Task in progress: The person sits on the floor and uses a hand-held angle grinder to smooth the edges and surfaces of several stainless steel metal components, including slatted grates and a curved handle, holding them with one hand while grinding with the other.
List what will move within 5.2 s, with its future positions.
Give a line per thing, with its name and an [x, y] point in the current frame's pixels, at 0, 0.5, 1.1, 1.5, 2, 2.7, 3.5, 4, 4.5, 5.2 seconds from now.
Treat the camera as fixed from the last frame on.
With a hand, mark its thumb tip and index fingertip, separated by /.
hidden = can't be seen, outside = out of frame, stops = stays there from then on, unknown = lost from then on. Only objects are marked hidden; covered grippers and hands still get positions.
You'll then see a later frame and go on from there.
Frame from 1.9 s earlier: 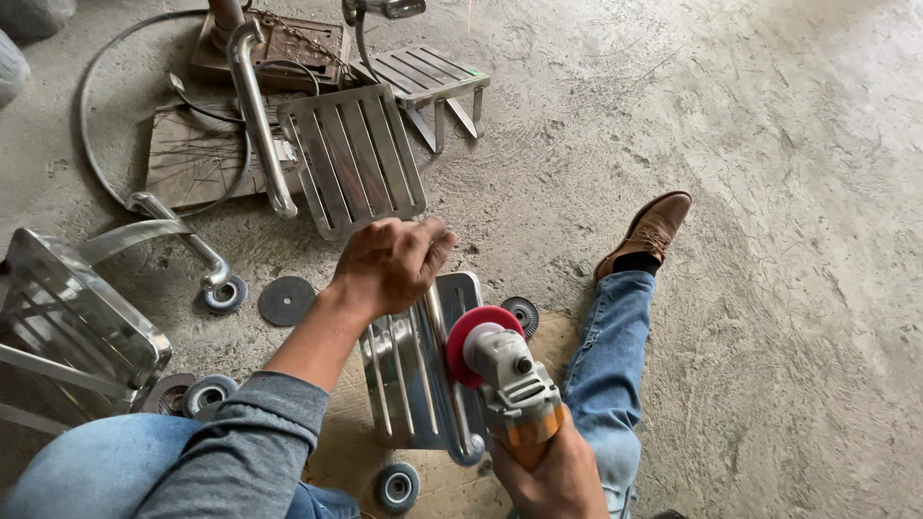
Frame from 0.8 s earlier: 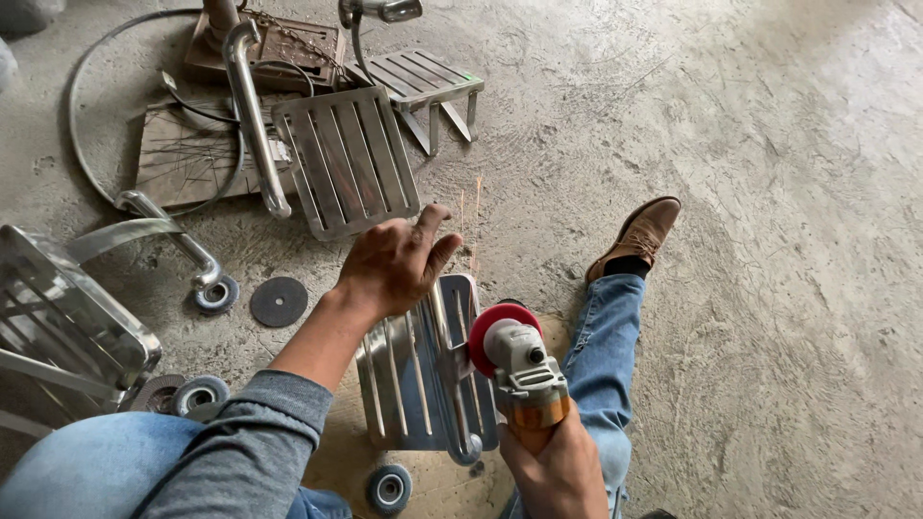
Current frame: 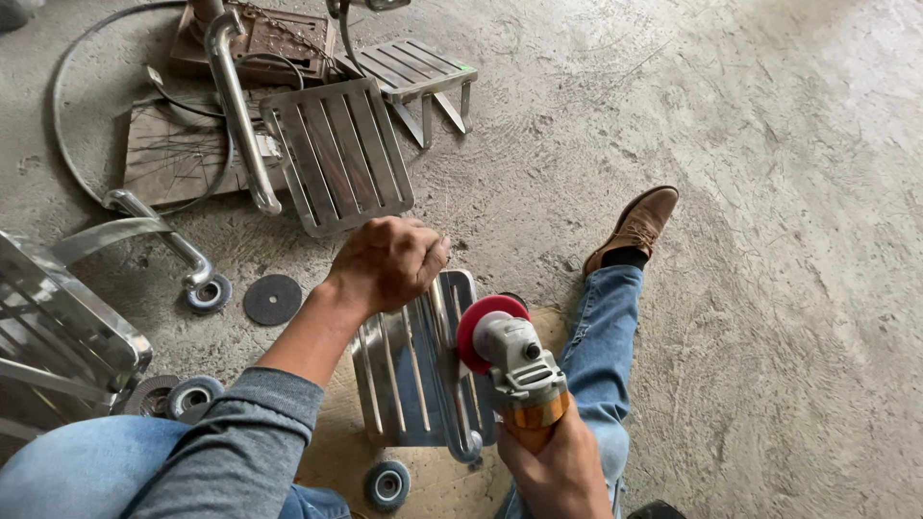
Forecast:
orange angle grinder with red disc: [524, 373] [518, 390] [526, 383] [506, 382] [507, 387] [511, 397] [519, 397] [516, 401] [528, 386] [519, 395]
slatted steel grate with curved tube handle: [420, 362] [418, 364] [409, 358] [396, 355] [398, 355] [399, 356] [406, 355] stops
left hand: [448, 242]/[416, 276] [444, 250]/[408, 270] [375, 245]/[361, 268] [383, 242]/[368, 270] [394, 241]/[381, 274] [408, 230]/[388, 270] [428, 227]/[400, 267] [439, 229]/[412, 270] [443, 229]/[414, 268] [447, 231]/[417, 270]
right hand: [500, 430]/[529, 387] [499, 449]/[539, 407] [514, 434]/[543, 388] [496, 433]/[526, 385] [496, 438]/[524, 378] [506, 454]/[540, 382] [513, 454]/[548, 387] [511, 453]/[545, 386] [513, 438]/[547, 380] [511, 448]/[548, 383]

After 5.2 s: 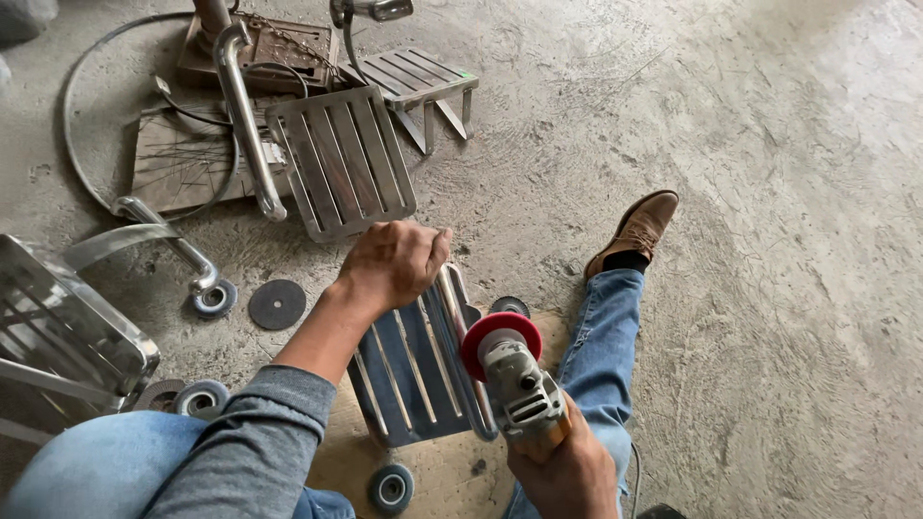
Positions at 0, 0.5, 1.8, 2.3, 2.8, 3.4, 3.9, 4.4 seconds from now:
orange angle grinder with red disc: [521, 396] [528, 384] [529, 373] [530, 387] [525, 394] [549, 394] [554, 392] [551, 386]
left hand: [449, 235]/[420, 274] [453, 235]/[423, 273] [456, 234]/[423, 273] [454, 235]/[422, 273] [462, 238]/[430, 271] [467, 253]/[432, 272] [460, 251]/[431, 272] [460, 249]/[426, 268]
right hand: [513, 450]/[549, 385] [514, 435]/[552, 374] [514, 419]/[546, 374] [511, 437]/[552, 377] [518, 450]/[554, 384] [536, 451]/[556, 416] [539, 435]/[530, 411] [541, 434]/[543, 414]

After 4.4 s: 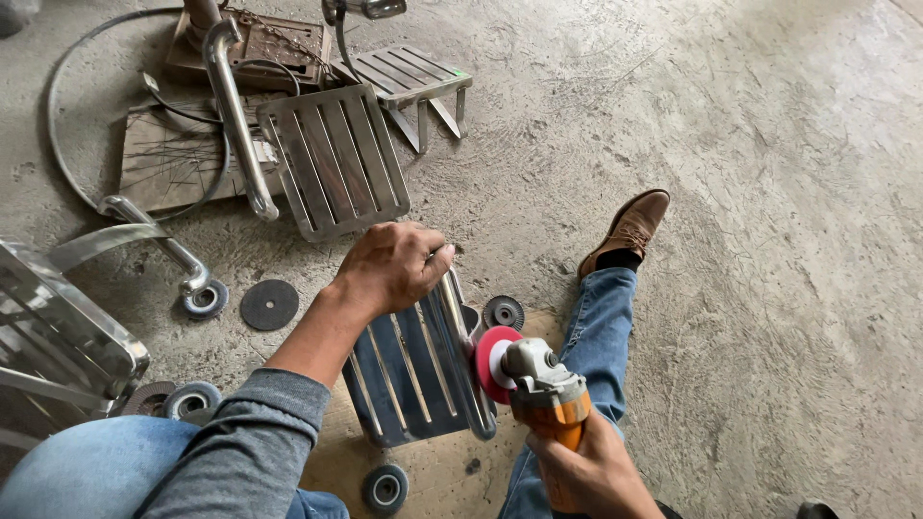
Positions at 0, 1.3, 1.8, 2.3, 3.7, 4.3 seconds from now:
orange angle grinder with red disc: [545, 386] [518, 428] [506, 424] [529, 430] [500, 379] [502, 384]
left hand: [454, 250]/[420, 269] [471, 251]/[456, 250] [476, 250]/[458, 263] [456, 246]/[441, 258] [406, 245]/[376, 275] [410, 245]/[375, 272]
right hand: [535, 435]/[538, 415] [522, 486]/[529, 418] [506, 491]/[519, 417] [515, 488]/[519, 437] [484, 434]/[526, 387] [491, 441]/[530, 385]

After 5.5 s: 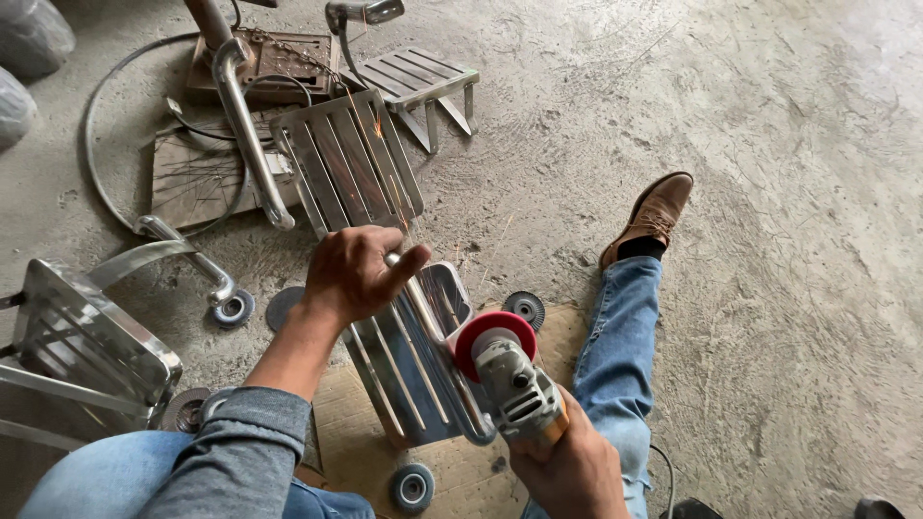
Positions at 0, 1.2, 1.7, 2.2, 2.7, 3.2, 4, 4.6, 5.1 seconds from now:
orange angle grinder with red disc: [519, 392] [523, 374] [522, 384] [523, 382] [504, 379] [518, 364] [521, 361] [489, 379] [478, 372]
slatted steel grate with curved tube handle: [415, 359] [417, 356] [418, 357] [418, 359] [415, 359] [411, 357] [415, 356] [399, 360] [393, 363]
left hand: [416, 260]/[381, 277] [424, 243]/[395, 272] [426, 239]/[404, 268] [429, 238]/[409, 272] [437, 240]/[417, 271] [431, 245]/[406, 273] [407, 238]/[373, 273] [365, 258]/[347, 278] [343, 258]/[327, 275]
right hand: [519, 448]/[547, 382] [516, 431]/[550, 373] [522, 441]/[550, 373] [515, 435]/[548, 372] [500, 439]/[536, 370] [503, 423]/[549, 365] [507, 415]/[534, 379] [478, 428]/[502, 402] [471, 423]/[489, 399]

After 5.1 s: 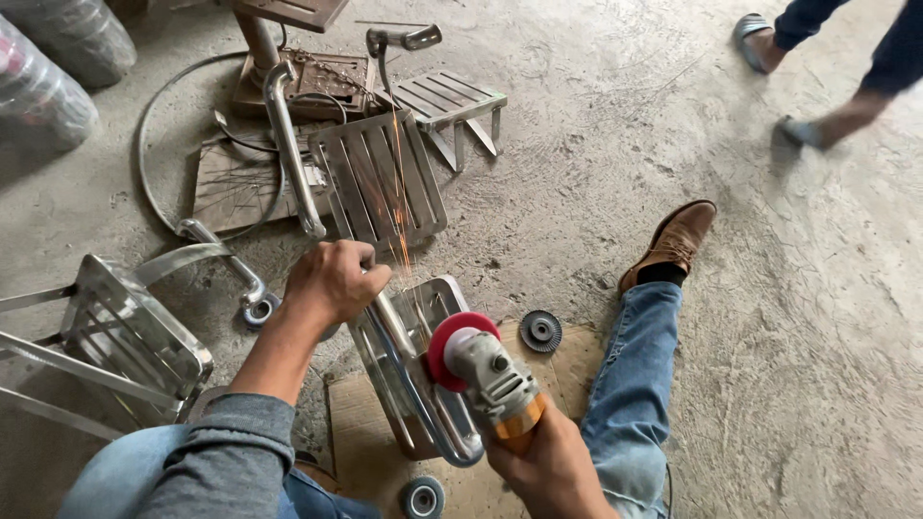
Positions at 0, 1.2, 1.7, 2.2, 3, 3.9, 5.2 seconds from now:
orange angle grinder with red disc: [499, 385] [471, 336] [470, 324] [481, 343] [493, 388] [494, 383] [473, 342]
slatted steel grate with curved tube handle: [417, 371] [395, 369] [400, 365] [398, 369] [407, 368] [407, 371] [392, 366]
left hand: [376, 267]/[360, 283] [305, 287]/[311, 270] [320, 285]/[327, 267] [325, 283]/[331, 269] [383, 266]/[381, 255] [378, 270]/[379, 258] [283, 278]/[290, 282]
right hand: [490, 435]/[509, 413] [464, 384]/[484, 372] [461, 365]/[488, 351] [472, 390]/[484, 372] [479, 439]/[503, 414] [477, 441]/[497, 413] [469, 386]/[487, 367]

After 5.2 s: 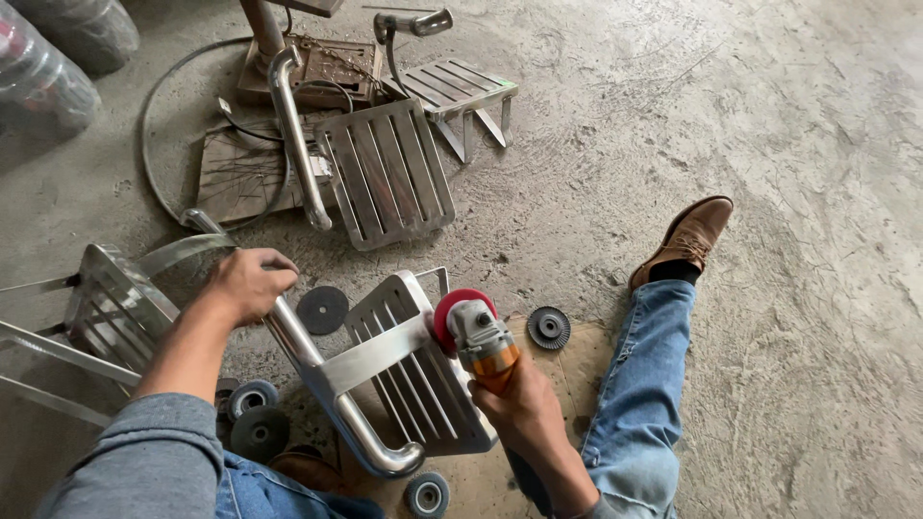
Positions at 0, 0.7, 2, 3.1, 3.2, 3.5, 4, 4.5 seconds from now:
orange angle grinder with red disc: [483, 342] [472, 331] outside [472, 325] [465, 330] [462, 332] [460, 335] [461, 342]
left hand: [289, 274]/[297, 277] [296, 278]/[304, 278] [287, 280]/[264, 277] [294, 259]/[289, 260] [292, 260]/[289, 268] [281, 262]/[277, 267] stops
right hand: [478, 387]/[497, 367] [470, 385]/[482, 363] [845, 368]/[903, 333] [467, 373]/[491, 355] [461, 380]/[483, 359] [454, 386]/[472, 367] [453, 383]/[483, 346] [457, 394]/[486, 366]

